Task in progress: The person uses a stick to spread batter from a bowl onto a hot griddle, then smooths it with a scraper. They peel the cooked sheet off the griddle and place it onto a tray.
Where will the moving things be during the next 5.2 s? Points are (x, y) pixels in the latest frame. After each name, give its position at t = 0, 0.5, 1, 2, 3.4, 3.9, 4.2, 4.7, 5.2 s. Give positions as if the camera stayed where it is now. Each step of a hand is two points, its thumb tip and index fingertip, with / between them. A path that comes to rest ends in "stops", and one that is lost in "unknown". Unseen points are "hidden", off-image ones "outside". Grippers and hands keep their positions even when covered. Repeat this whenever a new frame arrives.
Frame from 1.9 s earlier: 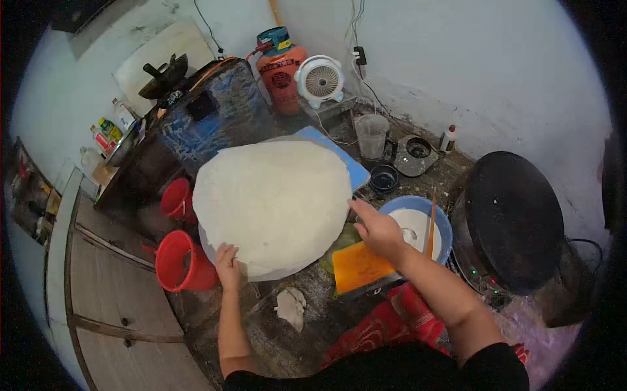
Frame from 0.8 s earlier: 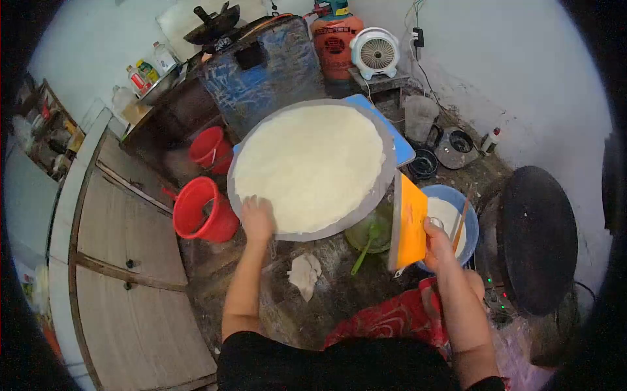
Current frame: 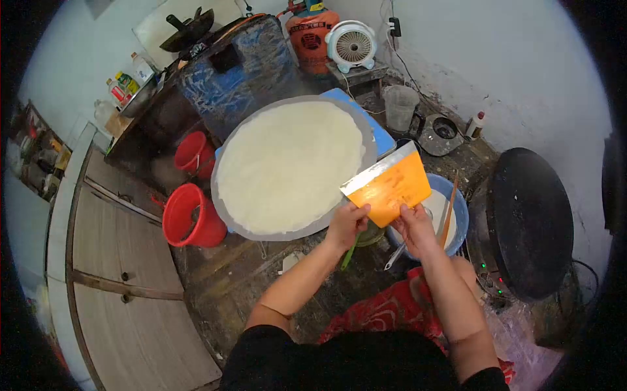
orange scraper with metal edge: (389, 185) (322, 162) stops
long wooden stick: (449, 213) (449, 213) (449, 213) (522, 233) (528, 213) (517, 208) (491, 235) (418, 224) (393, 222)
green silicone brush: (350, 253) (350, 253) (350, 253) (350, 253) (350, 253) (350, 253) (350, 253) (355, 232) (357, 230)
left hand: (369, 204)/(371, 206) (313, 177)/(313, 177) (365, 259)/(362, 244) (393, 273)/(396, 262) (371, 268)/(374, 259) (371, 263)/(372, 255) (368, 260)/(369, 252) (357, 251)/(351, 248) (354, 252)/(352, 252)
right hand: (408, 204)/(405, 198) (428, 201)/(421, 201) (431, 265)/(444, 265) (504, 291)/(518, 275) (516, 257)/(526, 241) (516, 272)/(524, 250) (508, 277)/(514, 260) (449, 236)/(444, 228) (418, 228)/(412, 223)

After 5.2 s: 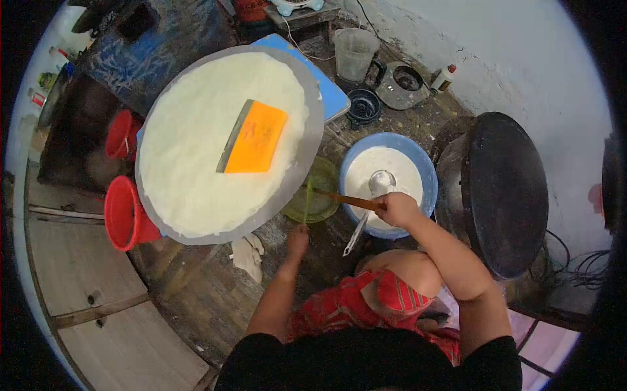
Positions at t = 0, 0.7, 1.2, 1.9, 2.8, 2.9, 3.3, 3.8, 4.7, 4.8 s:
long wooden stick: (351, 200) (341, 200) (340, 202) (412, 204) (414, 238) (407, 231) (383, 215) (425, 221) (477, 210) (476, 211)
green silicone brush: (308, 201) (300, 206) (309, 205) (309, 215) (321, 208) (316, 208) (297, 213) (310, 210) (408, 159) (408, 148)
left hand: (308, 228)/(306, 227) (301, 222)/(304, 228) (311, 231)/(309, 232) (339, 225)/(334, 223) (308, 238)/(302, 237) (305, 241)/(299, 240) (293, 241)/(288, 240) (307, 226)/(307, 222) (391, 155)/(391, 151) (397, 147)/(396, 143)
right hand: (382, 211)/(374, 203) (387, 214)/(372, 207) (386, 217)/(376, 208) (455, 247)/(450, 232) (451, 259)/(446, 250) (437, 249)/(432, 241) (426, 236)/(421, 228) (466, 272)/(463, 263) (491, 291)/(494, 280) (491, 290)/(494, 279)

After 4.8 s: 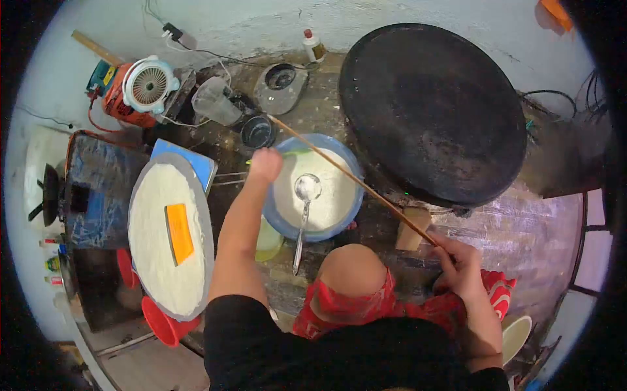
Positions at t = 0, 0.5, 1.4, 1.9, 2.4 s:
long wooden stick: (355, 179) (355, 184) (356, 216) (369, 188) (364, 189)
green silicone brush: (288, 153) (265, 185) (277, 210) (333, 190) (343, 200)
left hand: (277, 162)/(276, 158) (261, 197)/(260, 198) (279, 236)/(279, 237) (333, 212)/(336, 213) (346, 223)/(343, 222)
right hand: (441, 250)/(438, 236) (445, 260)/(443, 245) (450, 278)/(447, 264) (449, 262)/(445, 248) (441, 256)/(437, 244)

